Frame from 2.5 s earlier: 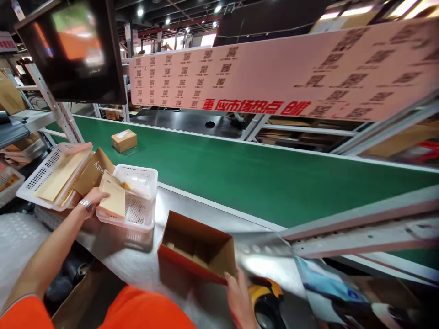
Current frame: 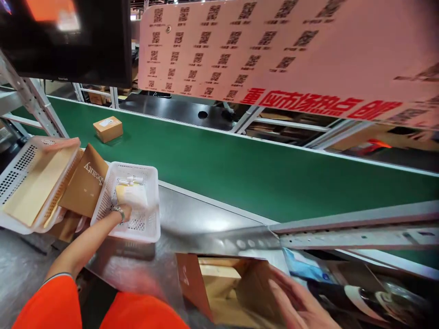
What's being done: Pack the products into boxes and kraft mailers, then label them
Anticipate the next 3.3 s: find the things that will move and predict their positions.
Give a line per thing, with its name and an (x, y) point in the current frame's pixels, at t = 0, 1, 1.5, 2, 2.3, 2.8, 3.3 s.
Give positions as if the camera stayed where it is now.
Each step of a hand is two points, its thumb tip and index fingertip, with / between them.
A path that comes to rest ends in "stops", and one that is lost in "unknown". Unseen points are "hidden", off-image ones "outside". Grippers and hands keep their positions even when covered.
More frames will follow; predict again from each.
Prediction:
clear bubble wrap bag: (133, 210) (121, 217) (129, 212) (132, 224) (139, 228) (167, 232) (187, 240)
small white tube: (137, 180) (137, 183) (140, 178) (139, 216) (147, 225) hidden hidden
left hand: (137, 213)/(132, 213) (118, 207)/(115, 214) (124, 203)/(123, 206) (129, 204)/(126, 213) (138, 208)/(135, 215) (164, 217)/(163, 223) (184, 223)/(184, 234)
right hand: (267, 284)/(266, 269) (142, 187)/(140, 182) (142, 183)/(142, 182) (139, 222)/(141, 218) (148, 230)/(145, 221) (170, 232)/(166, 217) (190, 247)/(188, 228)

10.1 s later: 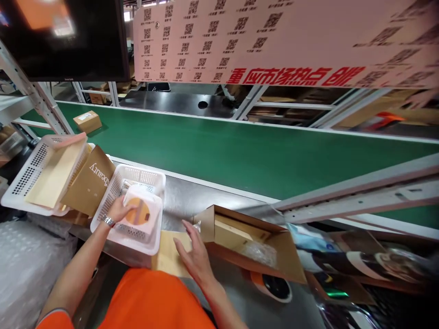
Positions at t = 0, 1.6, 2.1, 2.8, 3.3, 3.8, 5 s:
white packet with orange circle: (141, 211) (182, 228) (211, 260) (219, 234) (244, 288) (257, 324) (241, 304)
small tan sachet: hidden hidden hidden (183, 228) (208, 267) (212, 273) (224, 297)
left hand: (137, 207)/(135, 202) (135, 190)/(134, 187) unknown
right hand: (177, 238)/(180, 223) (190, 236)/(189, 238) (207, 256)/(212, 265) (215, 229)/(217, 229) (223, 264)/(219, 260) (224, 277)/(218, 268) (218, 309)/(224, 279)

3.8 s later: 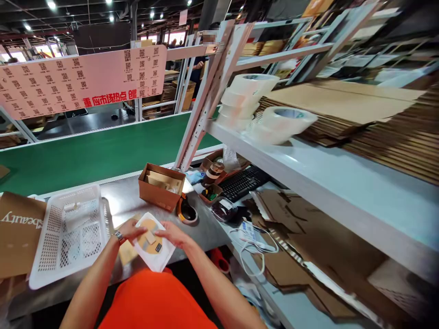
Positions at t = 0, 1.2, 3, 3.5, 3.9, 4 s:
kraft mailer envelope: (126, 245) (126, 245) (134, 232) (132, 238) (134, 235) (131, 231)
white packet with orange circle: (153, 242) (160, 241) (167, 232) stops
small tan sachet: (150, 237) (168, 248) hidden hidden hidden hidden
right hand: (154, 233)/(153, 230) (168, 260)/(165, 235) unknown

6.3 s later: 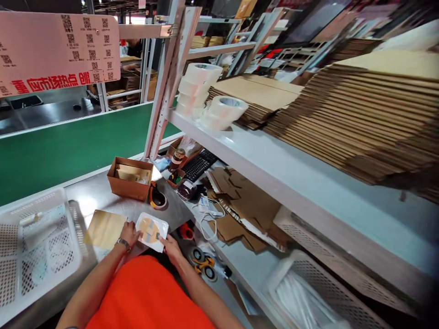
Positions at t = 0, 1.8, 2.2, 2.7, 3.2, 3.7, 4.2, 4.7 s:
kraft mailer envelope: (106, 228) (106, 228) (107, 227) (109, 230) (111, 234) (115, 228) (122, 223) (148, 231)
white packet with orange circle: (152, 231) (138, 235) (133, 236) (133, 237) (132, 238) (134, 239) (138, 239) hidden
small tan sachet: (150, 231) (144, 237) (141, 236) (141, 238) (142, 239) hidden hidden hidden
left hand: (139, 232)/(135, 225) (122, 234)/(120, 233) (123, 239)/(121, 234) unknown
right hand: (155, 233)/(158, 236) (143, 248)/(144, 231) (139, 248)/(139, 232) unknown

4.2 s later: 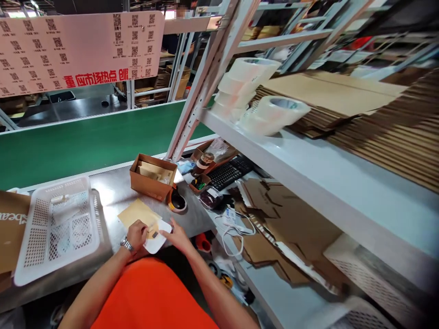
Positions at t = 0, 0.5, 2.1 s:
kraft mailer envelope: (139, 218) (165, 231) (138, 214)
left hand: (146, 229)/(149, 232) (161, 236)/(162, 239) (123, 220)/(129, 224)

